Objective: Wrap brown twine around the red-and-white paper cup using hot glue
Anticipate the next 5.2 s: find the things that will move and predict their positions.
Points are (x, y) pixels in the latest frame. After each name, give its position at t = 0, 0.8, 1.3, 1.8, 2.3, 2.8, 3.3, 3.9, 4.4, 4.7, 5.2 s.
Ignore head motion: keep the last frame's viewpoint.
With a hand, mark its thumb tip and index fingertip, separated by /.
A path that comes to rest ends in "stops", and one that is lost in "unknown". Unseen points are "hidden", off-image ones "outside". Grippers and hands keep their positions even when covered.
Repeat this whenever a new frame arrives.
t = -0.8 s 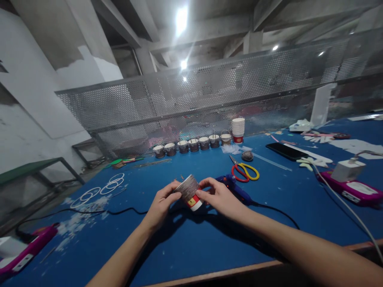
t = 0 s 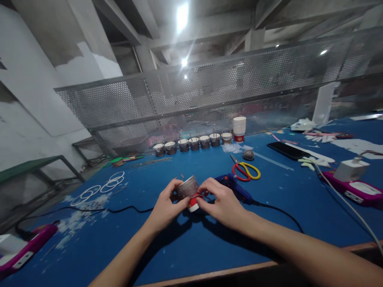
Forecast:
twine-wrapped red-and-white paper cup: (190, 193) (191, 195) (190, 195) (185, 186) (187, 184) (191, 186) (187, 184) (188, 185) (191, 185) stops
blue hot glue gun: (236, 187) (236, 187) (236, 187) (236, 187) (236, 187) (236, 187) (231, 185) (228, 178) (221, 194) stops
right hand: (199, 197)/(199, 198) (200, 195)/(201, 201) (199, 194)/(201, 200) (226, 182)/(221, 179) (245, 183)/(241, 183) (198, 205)/(200, 205) (241, 190)/(247, 192) (224, 189)/(224, 193) (216, 202)/(223, 206) (217, 203)/(224, 208) (218, 202)/(226, 207)

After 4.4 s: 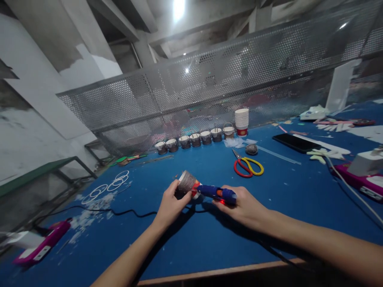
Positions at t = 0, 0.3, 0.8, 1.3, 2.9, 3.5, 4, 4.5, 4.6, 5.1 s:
blue hot glue gun: (218, 194) (217, 193) (219, 193) (219, 194) (223, 192) (223, 191) (218, 201) (222, 191) (224, 187) (227, 175)
left hand: (191, 191)/(187, 192) (192, 192)/(189, 191) (191, 193)/(189, 190) (190, 194)/(190, 188) (187, 198)/(185, 184) (186, 199)/(186, 187) (189, 197)/(190, 190) (187, 198)/(186, 184) (187, 199)/(186, 185) (185, 200)/(185, 185)
right hand: (213, 201)/(221, 205) (215, 202)/(223, 207) (216, 201)/(224, 206) (216, 201)/(224, 206) (218, 200)/(226, 205) (218, 198)/(227, 206) (216, 209)/(223, 215) (217, 200)/(225, 206) (219, 196)/(222, 201) (220, 180)/(233, 194)

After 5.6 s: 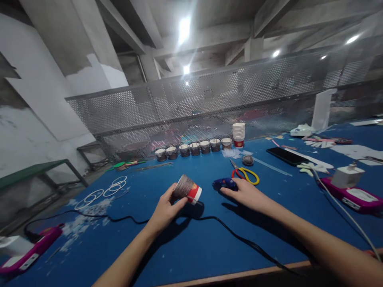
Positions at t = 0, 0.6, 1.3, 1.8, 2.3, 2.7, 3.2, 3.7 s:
twine-wrapped red-and-white paper cup: (188, 190) (187, 190) (188, 194) (189, 195) (189, 197) stops
blue hot glue gun: (225, 185) (231, 191) stops
left hand: (187, 198)/(187, 187) (187, 197)/(186, 194) (191, 201)/(188, 199) (191, 204)/(189, 201) (189, 205)/(189, 201) (189, 205)/(187, 202) (189, 206)/(187, 203) (191, 203)/(187, 202)
right hand: (222, 187)/(226, 189) (194, 202)/(194, 199) (195, 197)/(197, 201) (196, 196)/(199, 200) (196, 196)/(199, 199) (196, 196)/(200, 200) (197, 195)/(201, 200) (201, 193)/(199, 194)

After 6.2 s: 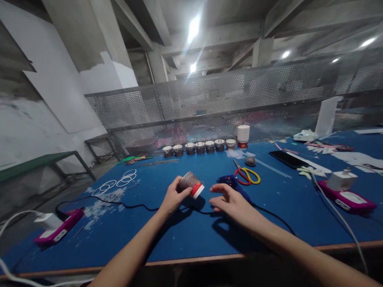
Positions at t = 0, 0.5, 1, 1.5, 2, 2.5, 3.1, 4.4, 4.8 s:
twine-wrapped red-and-white paper cup: (191, 185) (196, 181) (194, 177) (193, 182) (194, 182) (194, 183) (196, 184) (193, 183) (192, 185)
left hand: (192, 188)/(188, 186) (194, 187)/(193, 179) (194, 181)/(192, 179) (197, 188)/(194, 185) (195, 189)/(194, 181) (196, 189)/(197, 183) (199, 192)/(198, 185) (193, 187)/(193, 184) (196, 189)/(194, 185)
right hand: (210, 199)/(209, 191) (200, 190)/(201, 181) (200, 186)/(199, 178) (202, 185)/(198, 187) (206, 183)/(202, 182) (200, 188)/(200, 189) (206, 185)/(205, 189) (240, 239)/(238, 240) (202, 188)/(201, 188)

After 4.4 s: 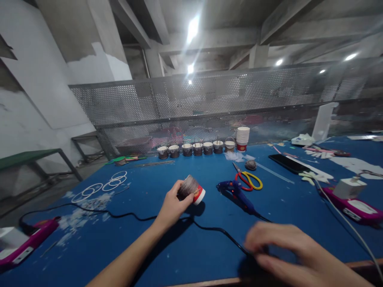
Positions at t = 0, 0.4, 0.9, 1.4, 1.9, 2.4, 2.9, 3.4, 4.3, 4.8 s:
left hand: (191, 194)/(191, 190) (195, 196)/(193, 191) (195, 201)/(195, 194) (196, 202)/(195, 196) (193, 194)/(191, 191) (193, 193)/(192, 187) (192, 195)/(189, 193) (197, 197)/(194, 196) (198, 200)/(195, 199) (193, 197)/(192, 196)
right hand: (254, 265)/(250, 265) (202, 195)/(200, 196) (203, 193)/(203, 198) (204, 195)/(206, 201) (203, 195)/(200, 190) (203, 199)/(198, 191) (203, 200)/(198, 192) (201, 197)/(199, 197) (205, 193)/(204, 198) (214, 187)/(218, 193)

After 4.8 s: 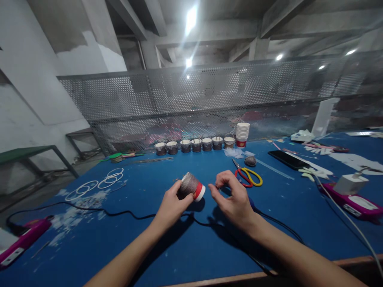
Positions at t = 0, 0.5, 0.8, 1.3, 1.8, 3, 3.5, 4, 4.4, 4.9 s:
twine-wrapped red-and-white paper cup: (192, 187) (188, 183) (187, 183) (186, 185) (186, 182) (176, 180) (178, 180) (180, 179) (185, 181) (190, 185)
left hand: (192, 194)/(191, 193) (186, 190)/(186, 187) (187, 185)/(186, 183) (189, 187)/(186, 187) (187, 183)/(185, 180) (179, 180)/(176, 181) (181, 180)/(178, 180) (183, 181)/(180, 180) (189, 188)/(185, 187) (195, 194)/(192, 192)
right hand: (214, 184)/(218, 191) (213, 182)/(217, 194) (198, 200)/(204, 203) (203, 187)/(203, 194) (189, 197)/(196, 206) unknown

